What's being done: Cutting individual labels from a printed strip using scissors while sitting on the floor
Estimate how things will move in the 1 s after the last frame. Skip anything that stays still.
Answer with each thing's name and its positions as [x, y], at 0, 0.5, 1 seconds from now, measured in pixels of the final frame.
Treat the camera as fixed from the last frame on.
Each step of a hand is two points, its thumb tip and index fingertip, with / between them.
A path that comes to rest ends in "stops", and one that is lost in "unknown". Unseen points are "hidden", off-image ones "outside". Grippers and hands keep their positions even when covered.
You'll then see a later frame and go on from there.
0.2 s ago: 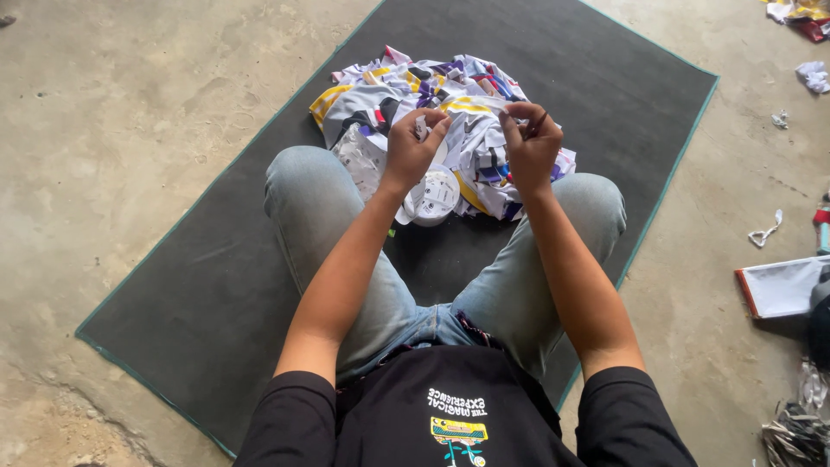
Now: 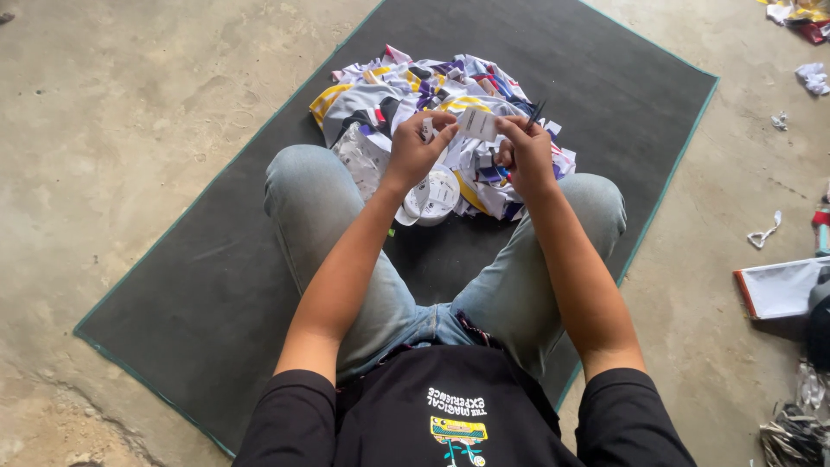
white printed label strip: [469, 125] [462, 136] [464, 142]
small black scissors: [534, 118] [521, 121] [511, 123]
left hand: [455, 124]/[455, 119] [458, 132]/[457, 135] [464, 137]/[466, 144]
right hand: [496, 121]/[496, 123] [484, 128]/[487, 132] [485, 122]/[475, 120]

